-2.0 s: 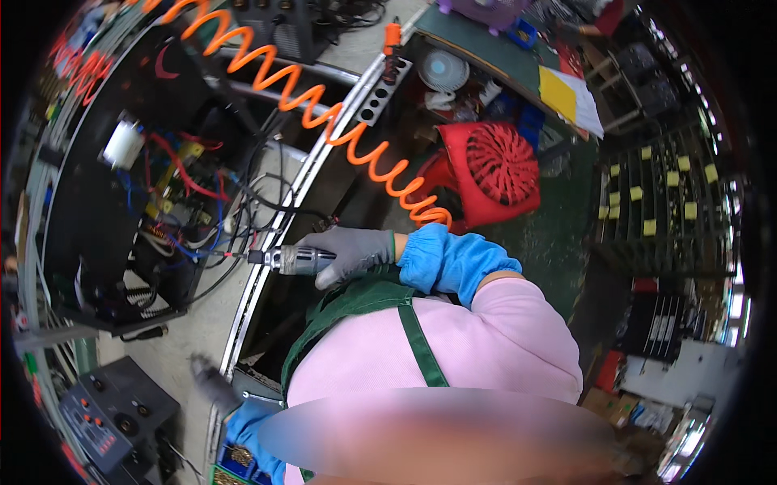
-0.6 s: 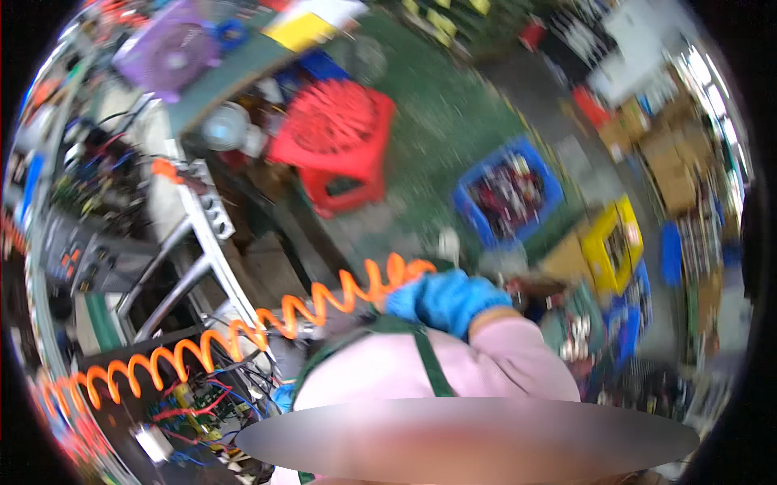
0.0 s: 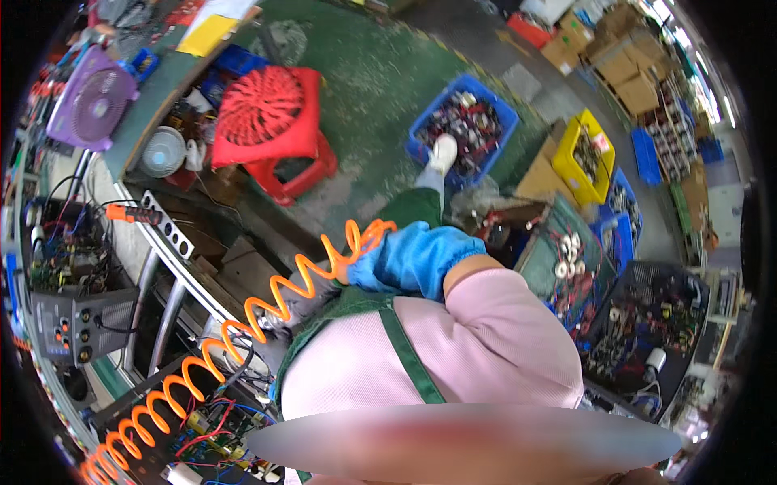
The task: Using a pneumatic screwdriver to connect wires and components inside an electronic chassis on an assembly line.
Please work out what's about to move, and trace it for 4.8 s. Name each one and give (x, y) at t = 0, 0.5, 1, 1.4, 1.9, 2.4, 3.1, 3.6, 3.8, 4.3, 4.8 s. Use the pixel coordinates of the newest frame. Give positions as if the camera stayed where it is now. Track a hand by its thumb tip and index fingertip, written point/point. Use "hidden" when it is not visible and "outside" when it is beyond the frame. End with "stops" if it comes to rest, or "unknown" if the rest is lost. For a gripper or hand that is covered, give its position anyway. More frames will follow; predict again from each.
silver pneumatic screwdriver: (277, 320) (301, 275) (384, 162) (327, 250) (292, 260) (289, 271) (283, 255) (278, 266) (280, 267) (280, 273) (286, 276)
left hand: (192, 427)/(191, 422) (270, 289)/(269, 280) (297, 217)/(303, 207) (270, 285)/(276, 276) (257, 329)/(258, 317) (294, 337)/(291, 338) (262, 335)/(268, 325) (262, 348)/(263, 336) (264, 349)/(265, 337) (267, 347)/(268, 333) (272, 355)/(272, 339)
right hand: (291, 303)/(294, 298) (382, 259)/(381, 252) (507, 206)/(493, 209) (337, 253)/(327, 256) (315, 253)/(298, 253) (306, 248)/(294, 263) (302, 245)/(287, 261) (297, 255)/(283, 275) (297, 259)/(286, 279) (300, 258)/(286, 280) (303, 264)/(292, 282)

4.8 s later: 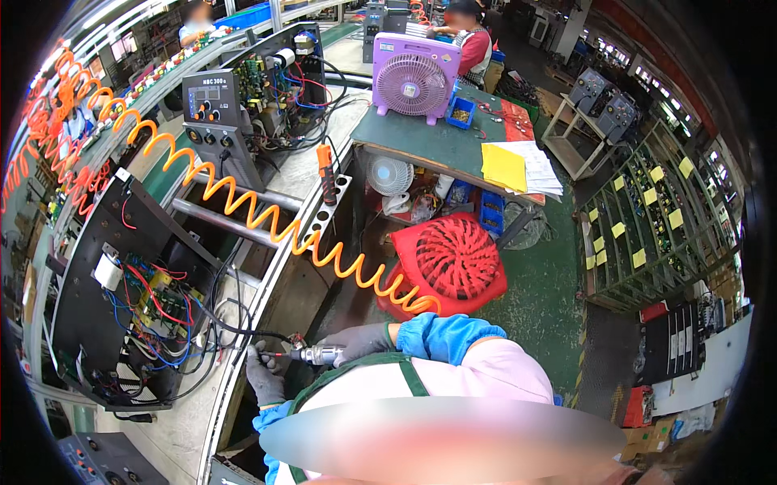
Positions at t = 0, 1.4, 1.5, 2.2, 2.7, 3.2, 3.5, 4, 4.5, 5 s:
silver pneumatic screwdriver: (323, 355) (310, 353) (309, 355) (286, 385) (277, 371) (277, 376) (276, 380) (304, 367) (315, 365) (305, 368)
left hand: (247, 347)/(262, 344) (239, 350)/(252, 343) (240, 349)/(253, 344) (228, 407)/(231, 396) (228, 469)/(225, 461) (220, 432)/(211, 426) (211, 407)/(213, 404) (222, 402)/(229, 398) (226, 408)/(234, 408) (230, 409)/(236, 407)
right hand: (338, 370)/(319, 360) (331, 370)/(298, 345) (330, 369)/(298, 347) (303, 384)/(269, 374) (286, 379)/(269, 356) (294, 389)/(269, 361) (295, 397)/(270, 364) (322, 386)/(294, 353) (333, 380)/(304, 351) (323, 383)/(297, 355)

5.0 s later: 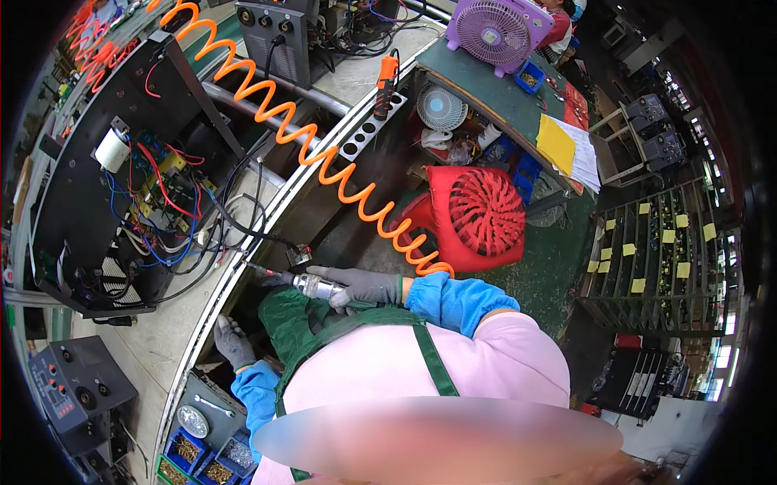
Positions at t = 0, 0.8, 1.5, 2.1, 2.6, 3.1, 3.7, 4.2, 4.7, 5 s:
silver pneumatic screwdriver: (318, 287) (325, 286) (318, 288) (323, 282) (322, 279) (323, 282) (318, 289) (311, 270) (321, 257) (321, 249)
left hand: (218, 318)/(224, 316) (227, 317)/(229, 312) (227, 319)/(230, 313) (227, 299)/(232, 297) (224, 295)/(229, 293) (226, 296)/(230, 293) (237, 308)/(226, 300) (199, 320)/(198, 317) (192, 306)/(189, 306) (191, 306)/(187, 307)
right hand: (336, 308)/(310, 271) (340, 309)/(317, 268) (336, 308)/(308, 271) (334, 300)/(309, 262) (325, 297)/(304, 267) (329, 300)/(305, 272) (331, 305)/(303, 272) (323, 279)/(304, 247) (332, 270)/(318, 234) (331, 259)/(319, 222)

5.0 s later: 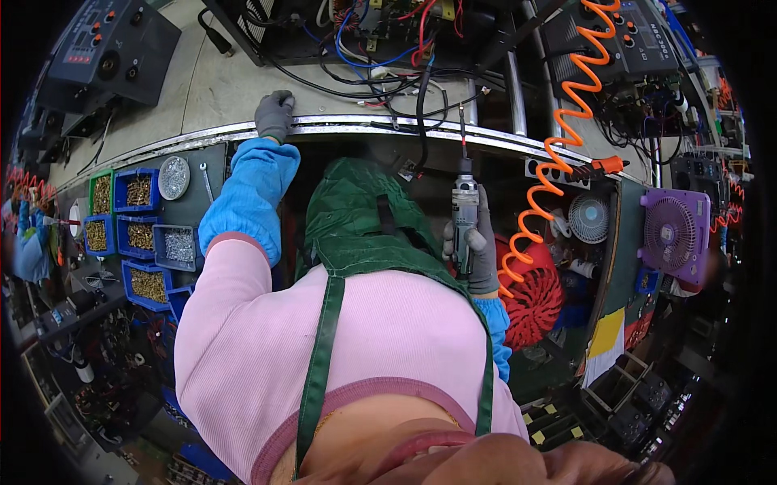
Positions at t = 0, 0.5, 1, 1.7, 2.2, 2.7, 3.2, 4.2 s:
silver pneumatic screwdriver: (465, 209) (472, 146) (483, 168) (487, 183) (483, 186) (488, 187) (490, 196) (490, 199)
left hand: (292, 98)/(287, 94) (286, 109)/(282, 106) (278, 101)/(269, 97) (402, 48)/(401, 40) (459, 38)/(450, 38) (449, 25)/(443, 13) (474, 27)/(476, 23) (443, 29)/(459, 40)
right hand: (475, 231)/(479, 188) (487, 166)/(481, 136) (499, 188)/(492, 156) (504, 204)/(498, 173) (480, 214)/(494, 171) (490, 213)/(494, 176) (491, 220)/(500, 182) (501, 224)/(502, 188)

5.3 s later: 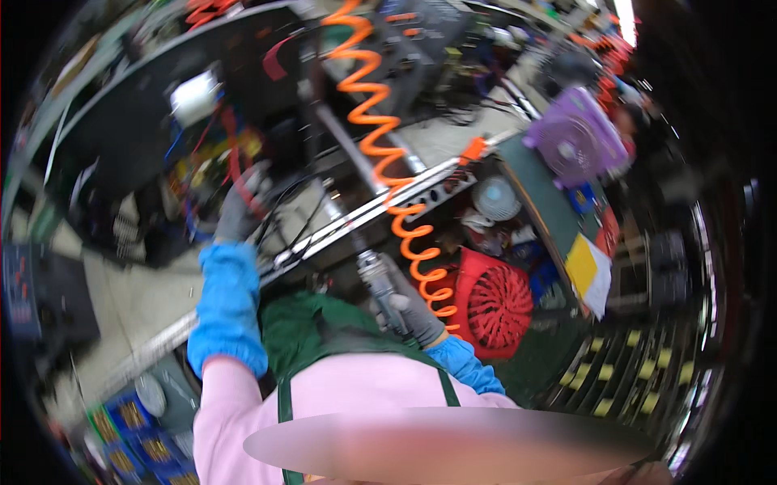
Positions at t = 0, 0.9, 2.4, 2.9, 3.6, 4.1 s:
left hand: (251, 176)/(263, 166) (227, 173)/(236, 161) (233, 178)/(236, 176) (243, 178)/(243, 181) (223, 169)/(235, 161) (217, 164)/(225, 159)
right hand: (389, 301)/(381, 259) (388, 308)/(383, 266) (388, 313)/(386, 269) (388, 307)/(385, 263) (397, 314)/(391, 269) (385, 318)/(377, 275)

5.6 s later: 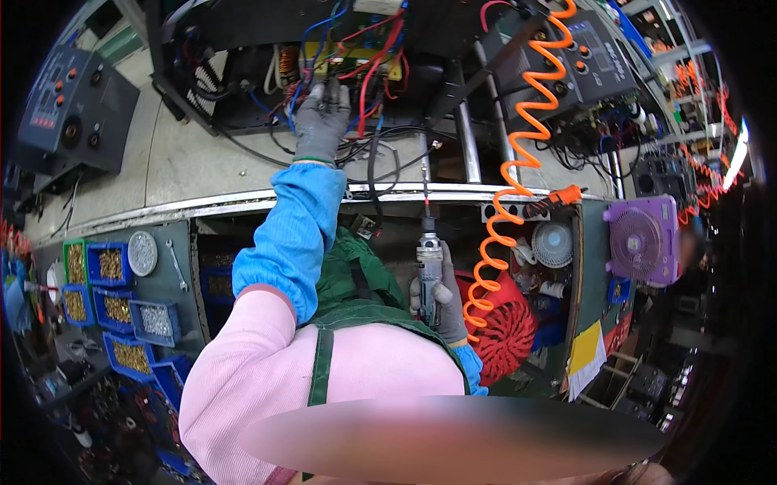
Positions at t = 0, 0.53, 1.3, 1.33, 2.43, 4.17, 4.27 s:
silver pneumatic screwdriver: (430, 263) (431, 266) (430, 266) (431, 265) (431, 264) (457, 263) (456, 257)
left hand: (317, 89)/(318, 85) (333, 107)/(335, 105) (390, 95)/(388, 95) (392, 93)/(388, 93) (380, 109)/(379, 95) (368, 89)/(366, 81) (367, 88)/(368, 83)
right hand: (441, 287)/(442, 246) (439, 291)/(444, 249) (443, 290)/(444, 250) (442, 291)/(444, 250) (440, 290)/(445, 248) (457, 289)/(467, 251) (464, 283)/(464, 237)

